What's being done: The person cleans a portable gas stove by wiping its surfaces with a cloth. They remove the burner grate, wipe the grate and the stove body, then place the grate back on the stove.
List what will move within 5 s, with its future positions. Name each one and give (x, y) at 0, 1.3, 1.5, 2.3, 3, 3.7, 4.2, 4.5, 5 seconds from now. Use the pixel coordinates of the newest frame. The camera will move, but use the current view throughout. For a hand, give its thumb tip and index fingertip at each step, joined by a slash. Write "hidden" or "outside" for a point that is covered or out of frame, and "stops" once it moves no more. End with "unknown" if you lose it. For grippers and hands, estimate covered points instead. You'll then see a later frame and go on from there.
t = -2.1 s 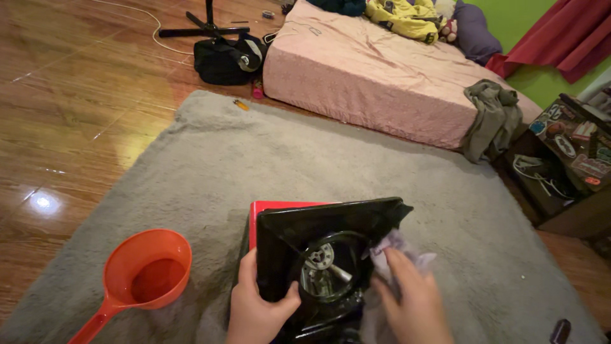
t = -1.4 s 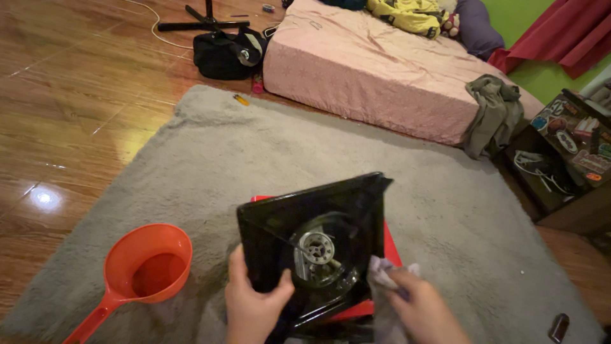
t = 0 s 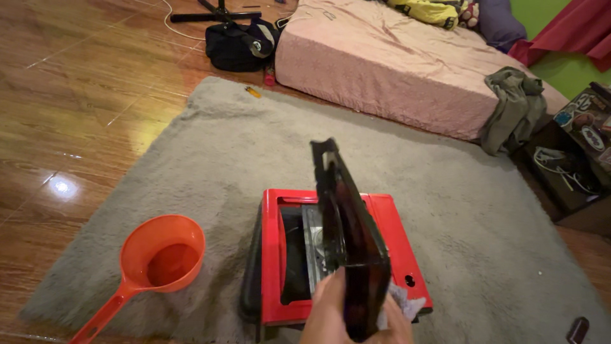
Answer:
black square burner grate: (351, 239) (389, 261) (393, 254) (382, 260) (394, 272) (393, 275) (349, 264) (334, 263) (341, 271)
pale lavender cloth: (403, 306) (392, 321) (387, 297) (386, 255) (456, 251) (442, 263) (395, 254) (388, 275) (389, 304)
left hand: (360, 280)/(361, 263) (314, 270)/(320, 246) (314, 273)/(320, 248) (335, 284)/(336, 268) (327, 280)/(329, 259) (333, 278)/(336, 259) (292, 268)/(297, 255) (279, 272)/(287, 272) (288, 262)/(301, 270)
right hand: (358, 307)/(371, 278) (369, 302)/(378, 269) (361, 300)/(359, 266) (369, 280)/(367, 236) (431, 247)/(453, 208) (444, 236)/(451, 207) (402, 246)/(396, 221) (396, 264)/(396, 239) (378, 320)/(374, 294)

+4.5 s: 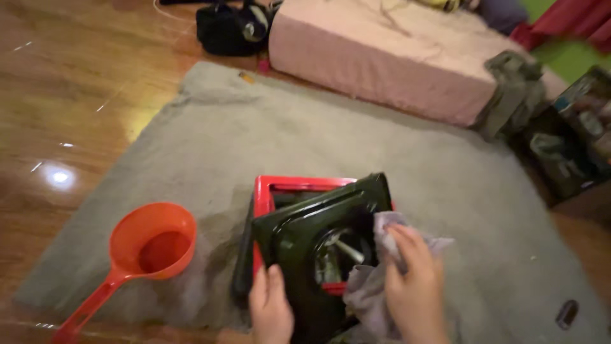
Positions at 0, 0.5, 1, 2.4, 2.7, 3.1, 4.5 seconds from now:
black square burner grate: (329, 256) (337, 264) (336, 262) (339, 263) stops
pale lavender cloth: (382, 268) (384, 295) (400, 295) (376, 318) (378, 319) (351, 340) (326, 342)
left hand: (275, 266)/(282, 266) (283, 256)/(296, 263) (281, 256)/(292, 266) (282, 255)/(294, 266) (283, 254)/(293, 268) (288, 255)/(298, 263) (286, 255)/(295, 267)
right hand: (390, 256)/(390, 231) (373, 311)/(369, 286) (386, 300)/(385, 279) (371, 338)/(364, 312) outside/(367, 312) outside/(334, 338) outside

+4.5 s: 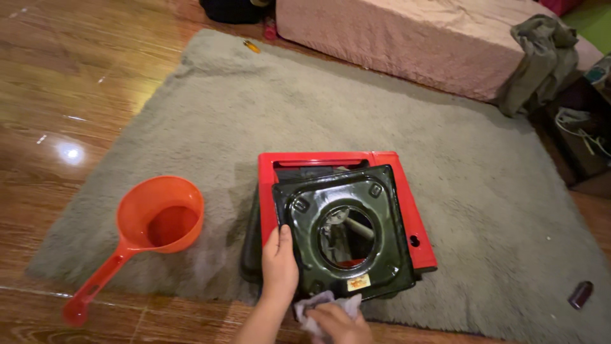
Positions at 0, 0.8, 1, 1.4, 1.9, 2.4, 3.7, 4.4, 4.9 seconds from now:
black square burner grate: (345, 234) (362, 247) (373, 253) (352, 233) (349, 226) (354, 236) (358, 235) (358, 236) (348, 235)
pale lavender cloth: (327, 310) (343, 268) (355, 256) (329, 256) (320, 258) (413, 214) (318, 222) (305, 227) (376, 213)
left hand: (285, 225)/(296, 238) (294, 251)/(304, 245) (301, 261)/(313, 253) (278, 246)/(293, 239) (274, 241)/(289, 235) (286, 245)/(287, 242) (285, 252)/(303, 239) (289, 246)/(290, 241) (281, 247)/(282, 244)
right hand: (318, 336)/(312, 312) (334, 297)/(327, 275) (340, 280)/(334, 260) (320, 282)/(309, 255) (314, 280)/(304, 261) (413, 208)/(415, 185) (317, 246)/(306, 226) (297, 254)/(288, 234) (373, 197)/(375, 184)

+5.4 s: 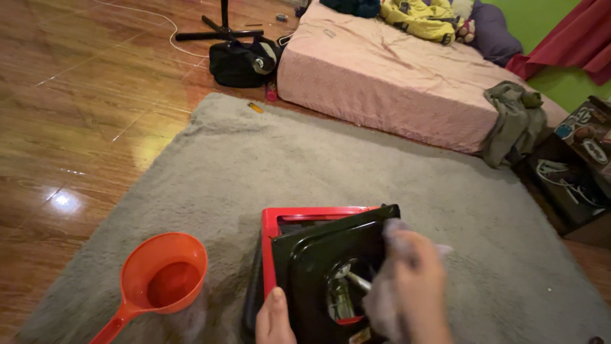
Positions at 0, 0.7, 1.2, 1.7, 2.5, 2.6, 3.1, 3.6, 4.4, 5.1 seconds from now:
black square burner grate: (344, 282) (356, 271) (362, 293) (357, 291) (357, 286) (349, 284) (351, 283) (354, 286) (356, 289) (365, 287)
pale lavender cloth: (391, 277) (423, 331) (431, 300) (353, 265) (345, 268) (378, 252) (333, 281) (405, 274) (390, 263) (374, 255)
left hand: (278, 297)/(277, 292) (246, 286)/(276, 258) (298, 276)/(308, 266) (300, 295)/(305, 276) (302, 293)/(304, 275) (297, 289)/(302, 274) (293, 287)/(301, 275) (299, 289)/(300, 271) (309, 293)/(311, 279) (311, 295)/(315, 281)
right hand: (401, 243)/(403, 231) (436, 290)/(421, 276) (438, 250)/(441, 244) (319, 290)/(318, 260) (332, 289)/(316, 275) (368, 264)/(359, 246) (316, 303)/(307, 288) (400, 254)/(401, 238) (382, 259)/(378, 239) (364, 273)/(346, 252)

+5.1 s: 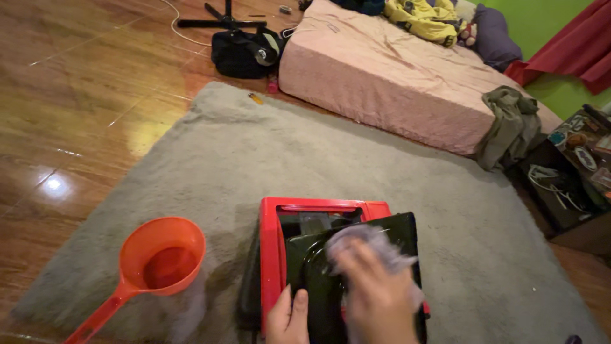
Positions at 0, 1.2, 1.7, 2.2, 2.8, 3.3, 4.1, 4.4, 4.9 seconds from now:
black square burner grate: (355, 285) (358, 294) (332, 275) (323, 260) (365, 289) (359, 297) (342, 290) (344, 292) (349, 292)
pale lavender cloth: (368, 253) (344, 273) (425, 302) (382, 332) (442, 319) (360, 281) (359, 271) (356, 271) (385, 258)
left hand: (302, 293)/(306, 279) (303, 293)/(308, 281) (269, 279)/(279, 268) (263, 282)/(271, 267) (293, 274)/(296, 261) (308, 294)/(320, 289) (283, 290)/(303, 287) (289, 288)/(304, 298) (295, 288)/(301, 301)
right hand: (357, 271)/(340, 250) (321, 297)/(317, 283) (424, 264)/(423, 256) (387, 296)/(384, 320) (440, 293)/(436, 278) (351, 305)/(343, 272) (355, 292)/(342, 256) (355, 292)/(337, 261) (373, 269)/(373, 235)

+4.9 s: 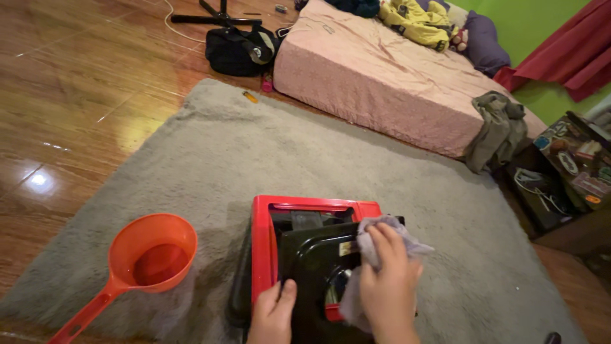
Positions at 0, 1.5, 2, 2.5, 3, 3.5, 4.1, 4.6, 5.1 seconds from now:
black square burner grate: (344, 287) (346, 291) (344, 285) (338, 282) (334, 288) (318, 274) (329, 279) (340, 276) (347, 286)
pale lavender cloth: (380, 253) (348, 271) (403, 295) (367, 272) (347, 275) (351, 320) (337, 284) (395, 277) (336, 264)
left hand: (290, 281)/(296, 294) (294, 282)/(304, 295) (293, 280)/(297, 298) (282, 279)/(298, 287) (282, 281)/(297, 293) (263, 276)/(280, 276) (284, 282)/(289, 301) (282, 278)/(284, 302) (295, 283)/(300, 297)
right hand: (368, 264)/(369, 231) (322, 298)/(318, 277) (402, 264)/(407, 250) (360, 288)/(356, 255) (341, 297)/(326, 271) (356, 318)/(356, 294) (334, 292)/(330, 260) (402, 245)/(401, 245) (337, 289)/(315, 254)

